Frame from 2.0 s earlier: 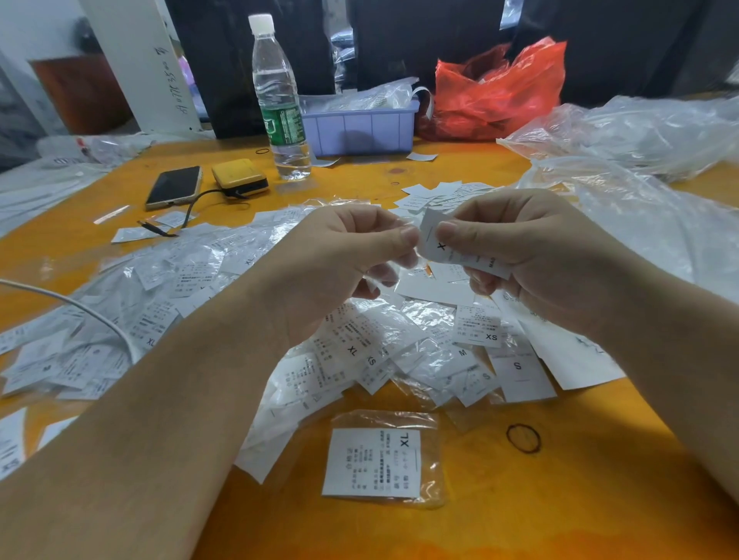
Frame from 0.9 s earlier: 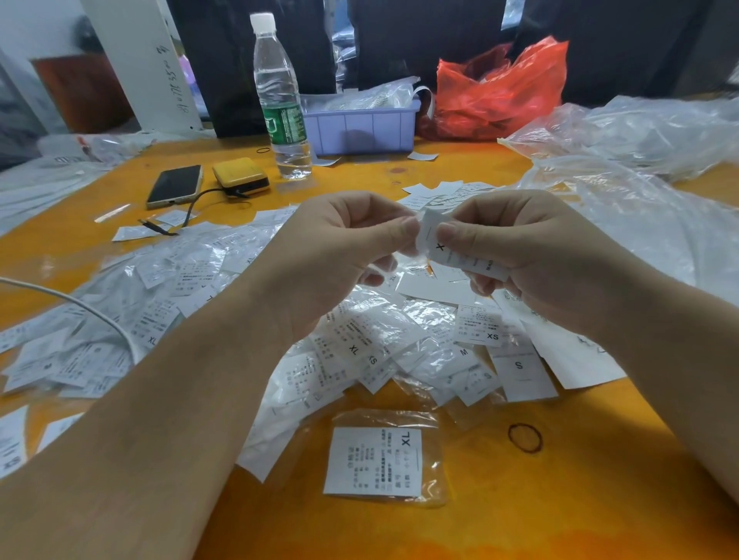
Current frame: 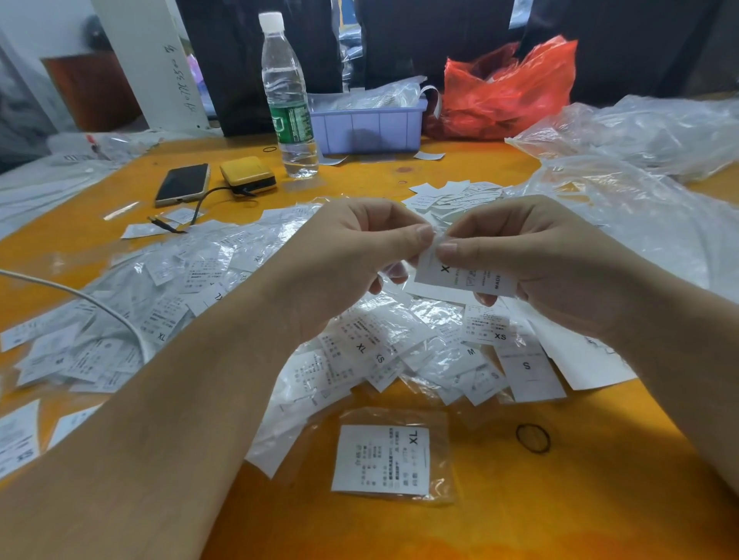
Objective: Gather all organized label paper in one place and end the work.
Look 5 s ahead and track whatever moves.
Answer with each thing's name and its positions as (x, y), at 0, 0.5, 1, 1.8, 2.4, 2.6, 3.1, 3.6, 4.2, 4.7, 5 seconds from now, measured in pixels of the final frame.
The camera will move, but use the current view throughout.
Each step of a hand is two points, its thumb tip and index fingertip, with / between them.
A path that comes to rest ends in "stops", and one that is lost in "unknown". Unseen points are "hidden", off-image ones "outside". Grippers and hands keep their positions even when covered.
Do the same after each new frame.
white printed size label: (464, 266) (463, 277) (476, 262) (477, 244) (460, 265) (464, 270) (465, 271) (464, 245) (447, 230) (412, 240) (407, 250)
left hand: (428, 236)/(434, 250) (425, 230)/(436, 233) (429, 240)/(435, 226) (424, 246)/(434, 224) (427, 233)/(432, 217) (428, 234)/(433, 218) (435, 252)/(434, 229) (436, 253)/(433, 217) (433, 246)/(426, 219) (423, 239)/(418, 210) (436, 251)/(429, 220)
right hand: (436, 262)/(433, 273) (444, 275)/(428, 278) (456, 260)/(439, 267) (457, 234)/(444, 238) (442, 260)/(427, 269) (443, 262)/(432, 272) (440, 256)/(430, 266) (453, 245)/(433, 241) (457, 232)/(458, 201) (455, 236)/(455, 205) (449, 239)/(448, 214)

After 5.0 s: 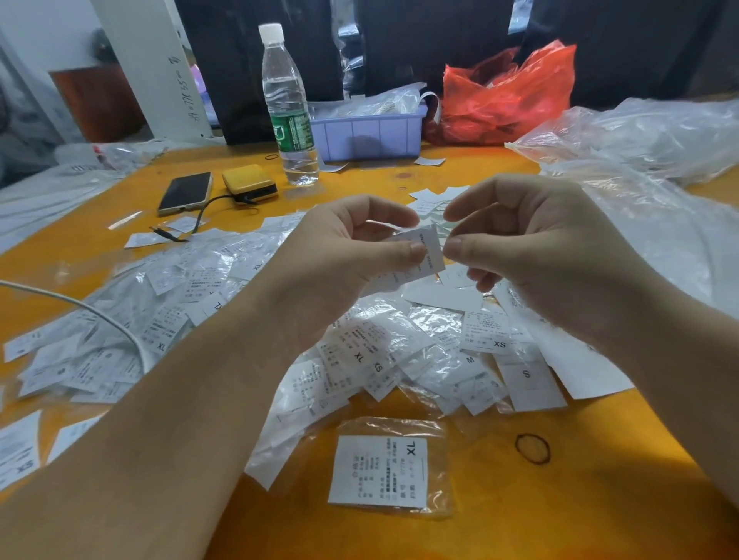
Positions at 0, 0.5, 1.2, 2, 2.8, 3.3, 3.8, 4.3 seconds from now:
white printed size label: (404, 259) (410, 270) (400, 276) (435, 273) (437, 258) (455, 289) (469, 286) (489, 307)
left hand: (432, 259)/(425, 228) (441, 276)/(429, 239) (427, 267)/(421, 243) (405, 256)/(403, 248) (433, 256)/(426, 239) (443, 270)/(439, 282) (458, 270)/(453, 283) (480, 291)/(480, 300)
right hand: (446, 247)/(444, 222) (440, 266)/(432, 231) (441, 270)/(432, 283) (454, 271)/(459, 276) (442, 262)/(433, 274) (469, 254)/(457, 255) (603, 246)/(552, 246) (555, 281)/(542, 260)

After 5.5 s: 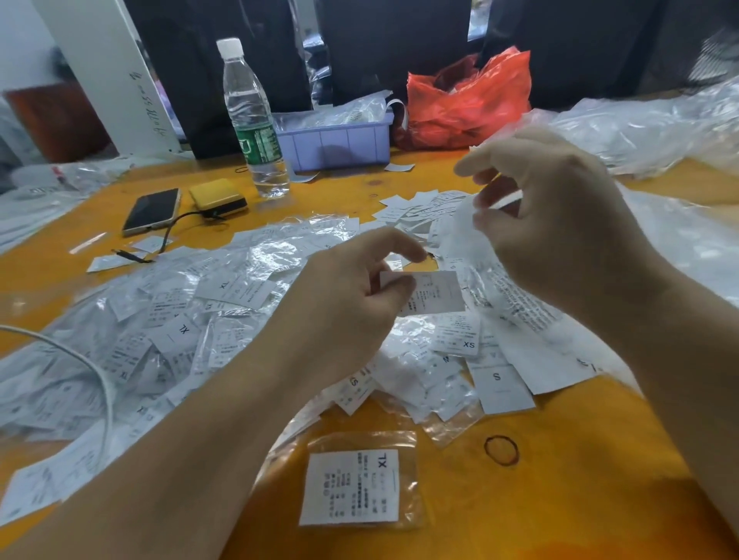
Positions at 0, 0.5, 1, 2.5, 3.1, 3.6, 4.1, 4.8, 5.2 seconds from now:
white printed size label: (423, 293) hidden hidden (390, 230) (406, 239) (415, 221) (401, 245) (393, 261) (406, 264)
small clear plastic bag: (479, 214) (438, 254) (405, 250) hidden hidden hidden hidden hidden hidden
left hand: (415, 270)/(432, 265) (411, 260)/(434, 281) (423, 263)/(407, 277) (390, 242)/(386, 247) (380, 232)/(380, 243) (356, 238)/(331, 233) (395, 256)/(365, 230) (404, 251)/(363, 267) (390, 218)/(394, 268)
right hand: (484, 208)/(451, 170) (429, 234)/(431, 201) (405, 254)/(400, 239) (493, 233)/(507, 228) (419, 236)/(409, 255) (431, 223)/(411, 233) (409, 249)/(394, 265) (395, 266)/(389, 283) (405, 262)/(419, 277)

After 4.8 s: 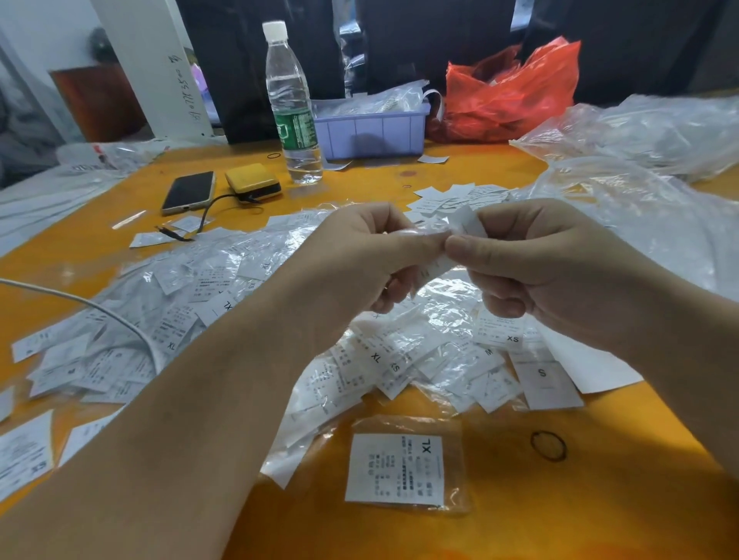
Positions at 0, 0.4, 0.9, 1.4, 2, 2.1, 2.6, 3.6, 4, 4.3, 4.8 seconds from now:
white printed size label: (446, 248) (462, 252) (465, 233) (467, 247) (472, 234) (473, 234) (466, 241) (471, 223) (477, 215) (469, 229) (475, 219)
left hand: (458, 239)/(415, 253) (447, 204)/(451, 255) (417, 199)/(421, 230) (438, 234)/(446, 235) (423, 239)/(440, 250) (434, 241)/(437, 251) (442, 243)/(423, 231) (452, 244)/(440, 223) (449, 250)/(442, 234) (455, 250)/(447, 239) (438, 232)/(434, 229)
right hand: (451, 253)/(437, 271) (460, 249)/(474, 265) (465, 227)/(459, 244) (463, 241)/(463, 260) (469, 226)/(476, 249) (469, 228)/(468, 252) (461, 235)/(459, 255) (467, 229)/(469, 235) (480, 218)/(479, 211) (467, 241)/(466, 241) (469, 217)/(461, 223)

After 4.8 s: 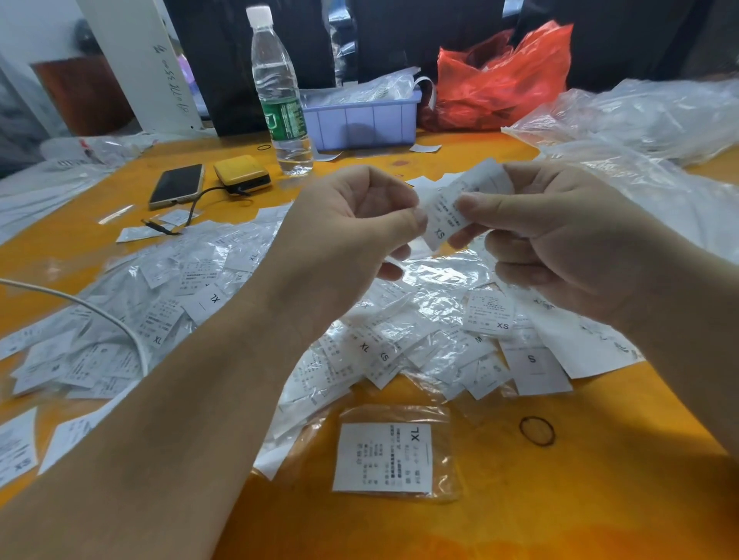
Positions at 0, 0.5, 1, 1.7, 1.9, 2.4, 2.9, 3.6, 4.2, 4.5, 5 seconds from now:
white printed size label: (462, 204) (482, 260) (476, 193) (474, 201) (474, 203) (471, 196) (483, 191) (477, 204) (473, 209) (468, 216) (463, 211)
small clear plastic bag: hidden hidden hidden hidden hidden hidden (553, 175) (545, 182) (542, 185) (530, 194) (532, 190)
left hand: (425, 218)/(420, 215) (421, 204)/(421, 213) (415, 207)/(413, 197) (425, 214)/(421, 205) (431, 222)/(426, 210) (434, 229)/(431, 211) (427, 215)/(417, 197) (432, 222)/(424, 205) (436, 223)/(421, 208) (444, 238)/(431, 218) (451, 253)/(437, 229)
right hand: (456, 203)/(448, 209) (478, 272)/(473, 286) (481, 199)/(480, 190) (480, 205)/(475, 196) (475, 211)/(468, 199) (465, 204)/(471, 193) (473, 191)/(487, 190) (463, 210)/(471, 203) (461, 218)/(468, 211) (454, 223)/(459, 216) (452, 212)/(465, 208)

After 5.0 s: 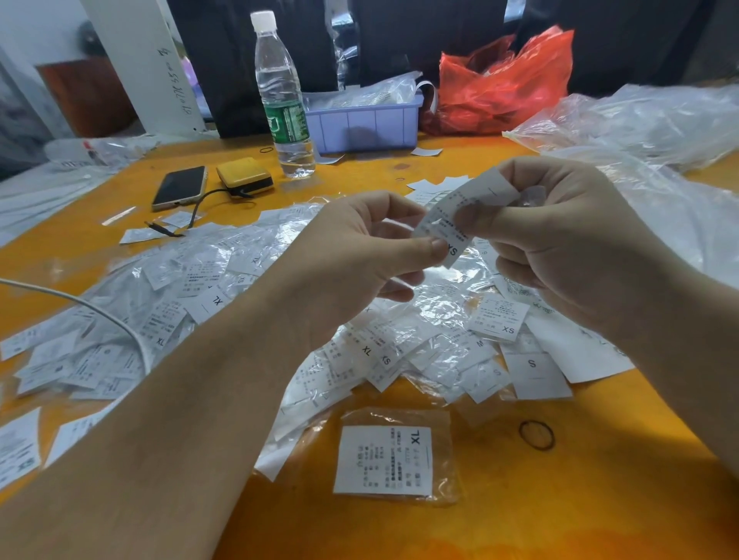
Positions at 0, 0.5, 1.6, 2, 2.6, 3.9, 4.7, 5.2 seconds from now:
white printed size label: (464, 216) (471, 207) (478, 212) (467, 214) (460, 221) (459, 221) (449, 245) (448, 244)
left hand: (452, 257)/(438, 234) (418, 216)/(420, 221) (441, 232)/(443, 242) (455, 246)/(443, 251) (456, 251)/(442, 245) (436, 252)/(439, 236) (461, 277)/(443, 283) (456, 272)/(450, 288)
right hand: (453, 217)/(466, 213) (459, 236)/(454, 217) (462, 241)/(476, 226) (446, 247)/(452, 229) (442, 266)/(439, 244) (452, 249)/(450, 251) (435, 271)/(435, 281) (435, 263)/(432, 275)

